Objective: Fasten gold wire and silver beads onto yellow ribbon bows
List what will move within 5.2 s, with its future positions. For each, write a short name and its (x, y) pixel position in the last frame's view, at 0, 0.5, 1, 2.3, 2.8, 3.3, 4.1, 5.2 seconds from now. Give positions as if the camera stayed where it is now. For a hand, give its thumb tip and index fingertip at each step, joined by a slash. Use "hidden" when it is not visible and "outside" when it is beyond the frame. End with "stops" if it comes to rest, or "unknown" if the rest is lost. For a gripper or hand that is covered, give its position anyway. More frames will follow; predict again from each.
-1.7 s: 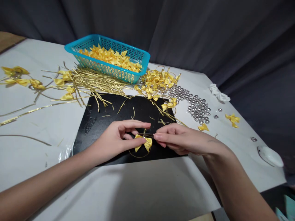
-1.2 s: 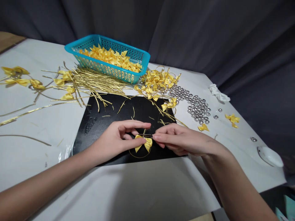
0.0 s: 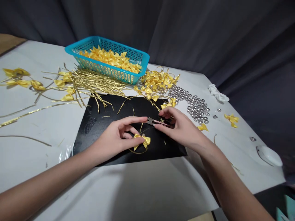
yellow ribbon bow with gold loop and silver bead: (142, 142) (145, 141) (148, 136) (141, 133) (141, 130) (147, 129) (149, 129) (140, 125)
pink thread snips: (159, 123) (150, 118) stops
left hand: (146, 140)/(146, 120) (147, 136)/(144, 117) (143, 135)/(141, 120) (147, 130)/(143, 136) (146, 136)/(146, 136) (144, 129)/(140, 144) (147, 129)/(139, 143) (143, 125)/(141, 134)
right hand: (156, 125)/(160, 118) (139, 137)/(142, 139) (145, 127)/(149, 131) (144, 135)/(147, 134) (145, 129)/(144, 133) (150, 127)/(150, 129) (155, 127)/(155, 129) (144, 133)/(141, 127)

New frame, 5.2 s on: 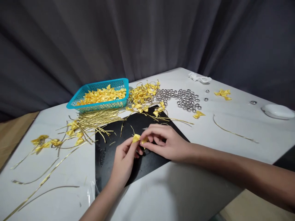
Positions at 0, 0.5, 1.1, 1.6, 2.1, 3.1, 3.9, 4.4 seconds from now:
yellow ribbon bow with gold loop and silver bead: (139, 139) (139, 140) (143, 143) (144, 143) (143, 144) (139, 139) stops
left hand: (141, 139)/(144, 146) (141, 140)/(143, 147) (144, 141)/(146, 149) (145, 142)/(147, 148) (144, 141)/(145, 148) (139, 140)/(139, 148) (138, 140)/(138, 150) (138, 141)/(137, 151)
right hand: (143, 145)/(140, 141) (145, 144)/(142, 146) (143, 134)/(144, 137) (141, 133)/(147, 138) (141, 137)/(144, 139) (141, 145)/(146, 146) (141, 146)/(143, 151) (140, 150)/(144, 151)

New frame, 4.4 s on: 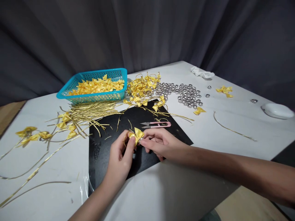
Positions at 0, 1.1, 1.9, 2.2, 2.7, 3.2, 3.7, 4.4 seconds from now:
left hand: (136, 136)/(134, 147) (137, 136)/(135, 147) (137, 136)/(134, 146) (138, 137)/(135, 148) (135, 133)/(135, 138) (144, 140)/(136, 134) (141, 139)/(135, 135) (144, 140)/(136, 135)
right hand: (137, 146)/(142, 147) (138, 142)/(140, 150) (139, 138)/(147, 145) (141, 131)/(147, 140) (140, 136)/(146, 141) (142, 133)/(148, 138) (141, 133)/(148, 139) (140, 135)/(148, 139)

